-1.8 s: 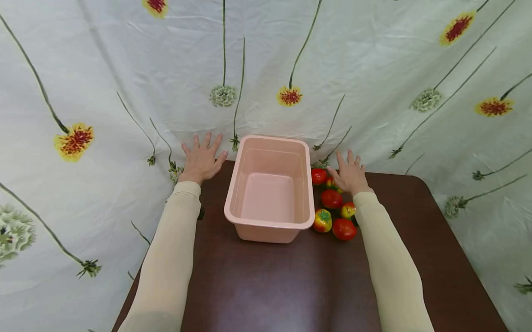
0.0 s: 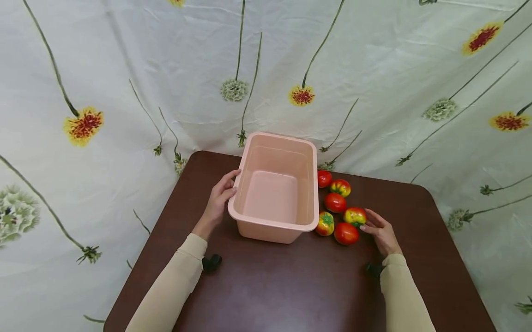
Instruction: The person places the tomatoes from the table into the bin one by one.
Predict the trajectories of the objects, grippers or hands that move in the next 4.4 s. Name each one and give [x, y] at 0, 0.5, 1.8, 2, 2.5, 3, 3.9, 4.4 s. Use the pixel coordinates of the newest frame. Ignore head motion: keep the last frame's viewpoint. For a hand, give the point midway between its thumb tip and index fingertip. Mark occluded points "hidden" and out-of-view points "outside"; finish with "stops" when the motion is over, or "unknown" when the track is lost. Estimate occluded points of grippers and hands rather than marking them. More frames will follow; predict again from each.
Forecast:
red and yellow tomato: [355, 218] [355, 217] [361, 211] [362, 205] [346, 174] [328, 157] [264, 205] [264, 205]
right hand: [351, 216] [348, 216] [354, 212] [353, 204] [338, 174] [316, 155] [311, 156] [328, 176]

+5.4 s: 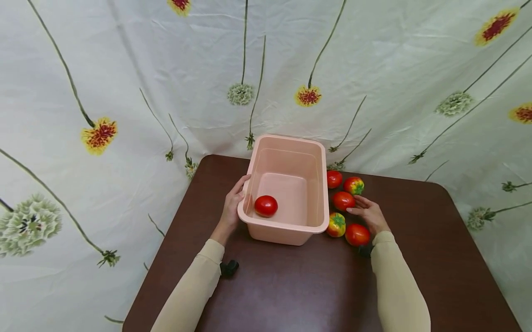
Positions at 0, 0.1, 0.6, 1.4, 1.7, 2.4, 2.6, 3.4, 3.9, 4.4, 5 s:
red and yellow tomato: [344, 201] [342, 200] [341, 200] [345, 173] [340, 161] [313, 159] [284, 187] stops
red and yellow tomato: [354, 185] [354, 185] [354, 185] [354, 185] [354, 185] [354, 185] [354, 185] [354, 185] [354, 185] [352, 181] [353, 163]
right hand: [340, 201] [338, 201] [335, 201] [339, 172] [334, 161] [312, 154] [317, 153] [348, 173] [347, 182] [343, 181] [345, 163]

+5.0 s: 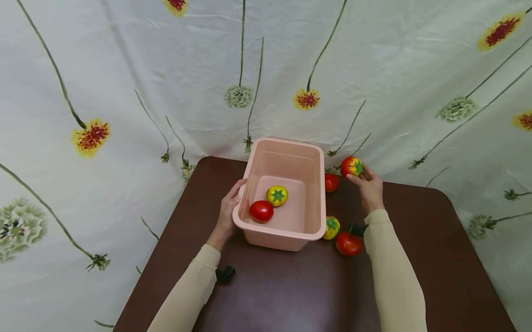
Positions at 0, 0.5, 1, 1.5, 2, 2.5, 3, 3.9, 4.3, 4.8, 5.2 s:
red and yellow tomato: [352, 168] [339, 152] [319, 148] [306, 148] [289, 187] stops
red and yellow tomato: [331, 183] [331, 183] [331, 183] [331, 183] [331, 183] [331, 183] [331, 183] [331, 176] [333, 165] [339, 163] [345, 163]
right hand: [344, 167] [332, 151] [312, 147] [300, 148] [309, 150] [319, 159] [324, 172] [321, 175] [327, 163] [334, 160] [339, 161]

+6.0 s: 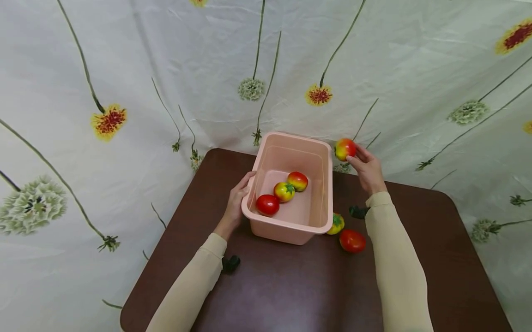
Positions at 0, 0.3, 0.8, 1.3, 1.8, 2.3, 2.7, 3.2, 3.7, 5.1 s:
red and yellow tomato: [345, 149] [338, 148] [323, 141] [279, 176] stops
red and yellow tomato: [352, 241] [352, 241] [352, 241] [352, 241] [352, 241] [352, 241] [352, 241] [352, 241] [352, 241] [357, 218]
right hand: [340, 150] [332, 148] [318, 141] [310, 141] [318, 145] [342, 168] [350, 203] [360, 229] [353, 237] [355, 219]

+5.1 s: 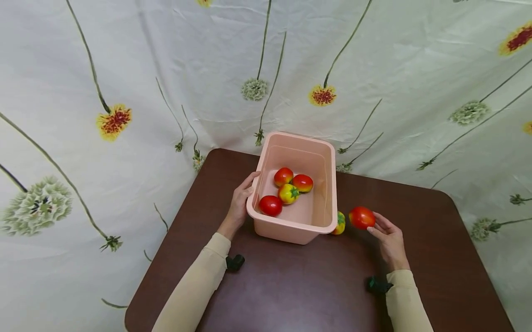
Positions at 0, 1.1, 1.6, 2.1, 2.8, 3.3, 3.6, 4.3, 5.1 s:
red and yellow tomato: [362, 218] [356, 175] [340, 164] [330, 166] [304, 221] stops
right hand: [358, 219] [352, 176] [338, 164] [327, 164] [329, 171] [334, 185] [335, 199] [331, 220] [331, 219]

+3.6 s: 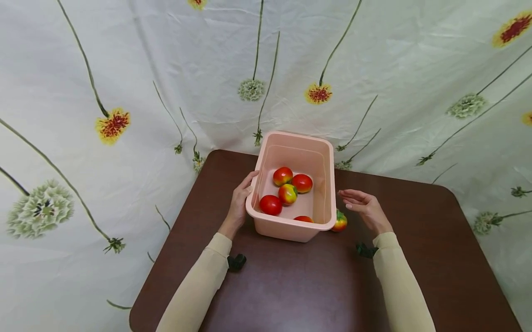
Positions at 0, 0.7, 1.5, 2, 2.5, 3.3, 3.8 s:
red and yellow tomato: [340, 221] [340, 221] [341, 218] [346, 199] [352, 181] [339, 165] [334, 160]
right hand: [334, 197] [331, 218] [331, 217] [341, 200] [349, 183] [336, 165] [331, 162]

